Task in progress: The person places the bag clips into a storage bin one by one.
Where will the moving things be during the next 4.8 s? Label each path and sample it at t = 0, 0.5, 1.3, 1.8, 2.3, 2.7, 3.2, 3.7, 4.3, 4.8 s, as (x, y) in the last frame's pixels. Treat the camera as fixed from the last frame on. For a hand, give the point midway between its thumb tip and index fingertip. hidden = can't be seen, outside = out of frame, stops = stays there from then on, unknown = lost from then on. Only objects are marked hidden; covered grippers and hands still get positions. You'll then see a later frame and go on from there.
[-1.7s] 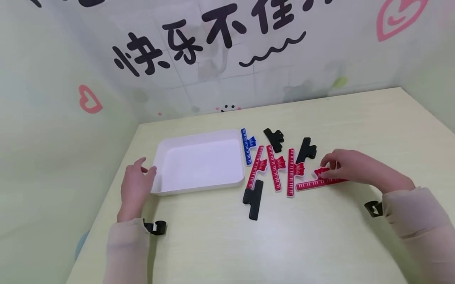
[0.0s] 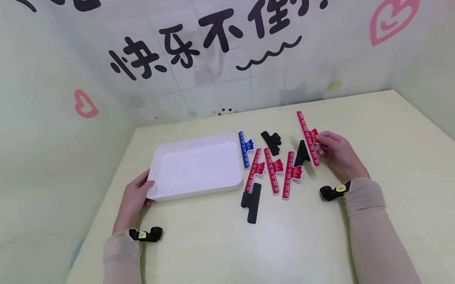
red piano-key bag clip: (309, 138) (295, 136) (262, 142) (235, 155) (226, 164) (225, 166) stops
right hand: (310, 137) (295, 132) (264, 137) (238, 150) (228, 160) (226, 163) (225, 163) (224, 166) (224, 171) (223, 171)

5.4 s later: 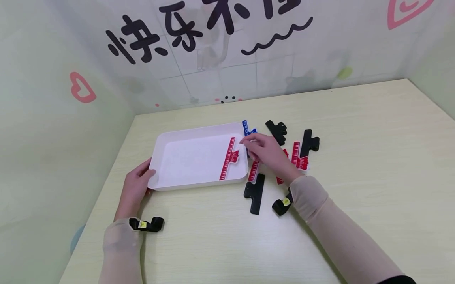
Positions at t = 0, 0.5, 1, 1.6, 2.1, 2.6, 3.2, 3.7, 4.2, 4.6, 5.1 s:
red piano-key bag clip: (255, 168) (255, 168) (255, 168) (261, 160) (261, 161) (264, 159) (263, 153) (265, 145) (264, 142) (261, 142) (245, 150)
black bag clip: (255, 193) (255, 193) (255, 193) (255, 193) (255, 193) (255, 193) (259, 188) (259, 182) (257, 185) stops
right hand: (236, 142) (248, 139) (248, 143) (255, 149) (254, 153) (255, 148) (259, 141) (262, 135) (263, 130) (260, 130) (244, 135)

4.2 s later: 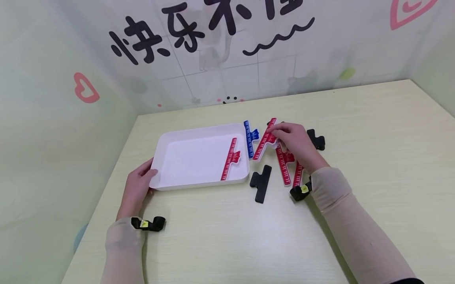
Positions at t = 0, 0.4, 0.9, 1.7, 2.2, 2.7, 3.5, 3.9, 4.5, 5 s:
red piano-key bag clip: (265, 139) (263, 139) (247, 144) (227, 148) (217, 144) (216, 151) (216, 158) (214, 159) stops
right hand: (264, 130) (262, 130) (246, 135) (228, 141) (219, 140) (215, 150) (213, 158) (212, 160) stops

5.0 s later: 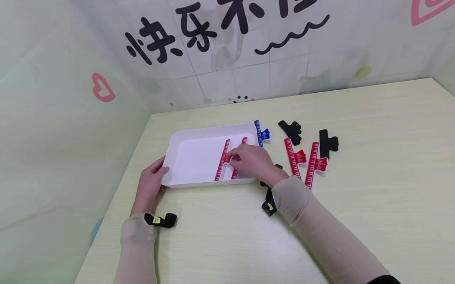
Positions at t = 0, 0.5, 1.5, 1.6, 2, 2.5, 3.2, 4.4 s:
right hand: (222, 160) (223, 159) (244, 130) (250, 126) (270, 119) (282, 117) (293, 113) (287, 124)

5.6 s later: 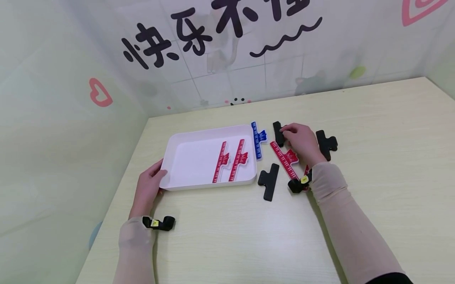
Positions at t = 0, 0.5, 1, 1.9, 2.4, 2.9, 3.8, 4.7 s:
red piano-key bag clip: (222, 161) (222, 161) (222, 161) (222, 161) (222, 161) (222, 161) (222, 161) (216, 153)
black bag clip: (280, 133) (281, 132) (280, 126) (257, 127) (240, 137) (221, 151) (212, 168) (213, 169)
right hand: (275, 131) (277, 127) (278, 121) (255, 122) (238, 133) (217, 151) (205, 173) (206, 173)

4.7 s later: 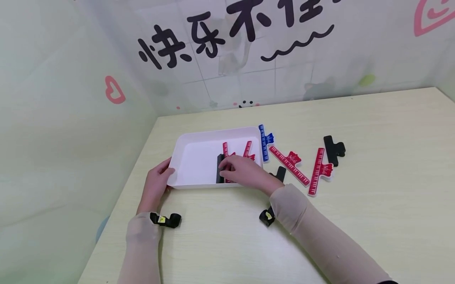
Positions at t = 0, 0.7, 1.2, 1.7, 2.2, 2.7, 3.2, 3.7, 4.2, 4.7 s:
red piano-key bag clip: (226, 152) (227, 155) (229, 161) stops
right hand: (214, 172) (211, 174) (211, 175) (213, 167) (226, 153) (256, 138) (274, 140) (281, 149) (284, 153) (282, 155)

